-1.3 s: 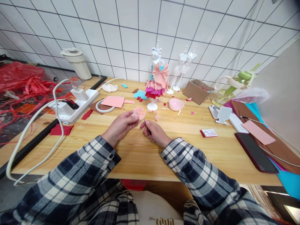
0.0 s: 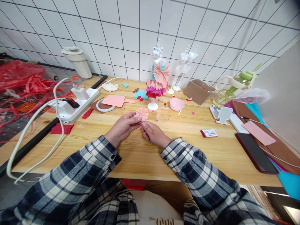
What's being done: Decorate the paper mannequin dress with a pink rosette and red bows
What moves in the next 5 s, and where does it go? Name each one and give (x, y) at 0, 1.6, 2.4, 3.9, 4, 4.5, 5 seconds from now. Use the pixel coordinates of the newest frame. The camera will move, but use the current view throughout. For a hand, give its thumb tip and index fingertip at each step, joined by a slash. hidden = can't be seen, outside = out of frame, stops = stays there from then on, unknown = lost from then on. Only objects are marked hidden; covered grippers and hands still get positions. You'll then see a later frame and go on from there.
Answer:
small black thread snips: (144, 129) (145, 130) (152, 120) (155, 118) stops
left hand: (142, 118)/(141, 115) (142, 120)/(142, 117) (142, 123)/(141, 116) (144, 123)/(143, 117) (144, 124)/(144, 117) (145, 124)/(144, 116) (141, 121)/(141, 113)
right hand: (142, 123)/(144, 131) (140, 122)/(146, 132) (145, 124)/(147, 124) (144, 123)/(150, 118) (144, 123)/(150, 118) (145, 122)/(151, 118) (149, 116)/(150, 118)

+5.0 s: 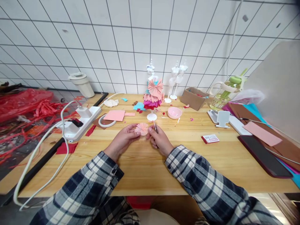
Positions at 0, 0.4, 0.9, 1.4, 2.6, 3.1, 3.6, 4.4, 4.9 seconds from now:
small pink pleated paper rosette: (142, 129) (138, 125) (138, 117) (141, 124) (143, 125) (142, 127) (143, 126) stops
small black thread snips: (155, 128) (152, 130) (148, 130) (148, 145) (148, 145) (146, 142) (147, 142) (147, 142) (154, 137)
left hand: (141, 134)/(141, 125) (136, 130)/(135, 122) (138, 123)/(135, 118) (140, 129)/(138, 121) stops
right hand: (148, 128)/(150, 129) (146, 130)/(145, 133) (146, 128)/(145, 133) (143, 133)/(143, 139) (142, 133)/(141, 139) (143, 133)/(144, 141) (143, 133)/(145, 140) (142, 133)/(145, 141) (149, 127)/(149, 134)

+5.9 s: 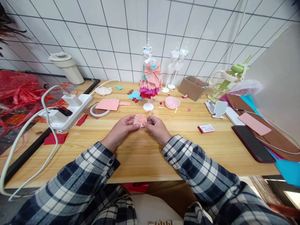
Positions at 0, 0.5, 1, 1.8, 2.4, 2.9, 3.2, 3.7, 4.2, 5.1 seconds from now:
small pink pleated paper rosette: (140, 121) (139, 122) (134, 116) (136, 117) (135, 116) (136, 118) stops
small black thread snips: (152, 119) (152, 120) (146, 128) (144, 131) stops
left hand: (142, 126)/(141, 118) (142, 126)/(141, 119) (136, 120)/(134, 116) (138, 122)/(137, 116) (136, 120)/(135, 116) (138, 122)/(138, 117) (138, 123)/(138, 117) (138, 125)/(138, 118) (138, 125)/(138, 118) (138, 123)/(137, 117)
right hand: (142, 123)/(145, 122) (143, 124)/(145, 122) (144, 120)/(140, 129) (140, 123)/(141, 131) stops

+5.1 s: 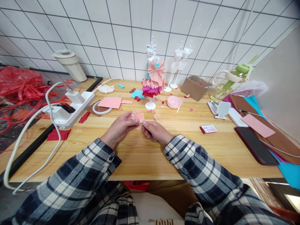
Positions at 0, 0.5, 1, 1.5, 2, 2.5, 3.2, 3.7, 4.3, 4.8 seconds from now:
small black thread snips: (146, 129) (146, 130) (147, 129) (146, 130) (145, 130) (149, 127) (146, 129) (151, 124) (152, 119) (149, 124)
right hand: (141, 121)/(143, 131) (141, 121)/(145, 131) (142, 121)/(142, 132) (141, 122)/(143, 133) (140, 123)/(145, 133) (143, 119)/(143, 129) (142, 121)/(143, 130) (147, 116)/(146, 126) (144, 122)/(146, 124) unknown

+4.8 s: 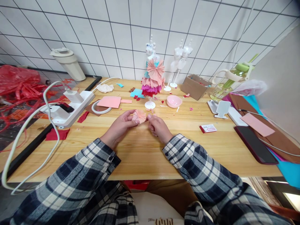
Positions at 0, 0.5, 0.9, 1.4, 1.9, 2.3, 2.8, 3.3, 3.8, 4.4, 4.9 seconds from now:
small black thread snips: (149, 123) (145, 128) stops

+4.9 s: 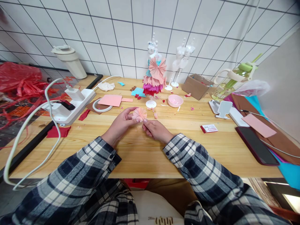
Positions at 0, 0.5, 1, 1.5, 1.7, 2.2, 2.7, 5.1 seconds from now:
small black thread snips: (146, 128) (148, 124) (151, 120) (152, 120) (152, 121) (153, 118) (154, 117) (150, 123)

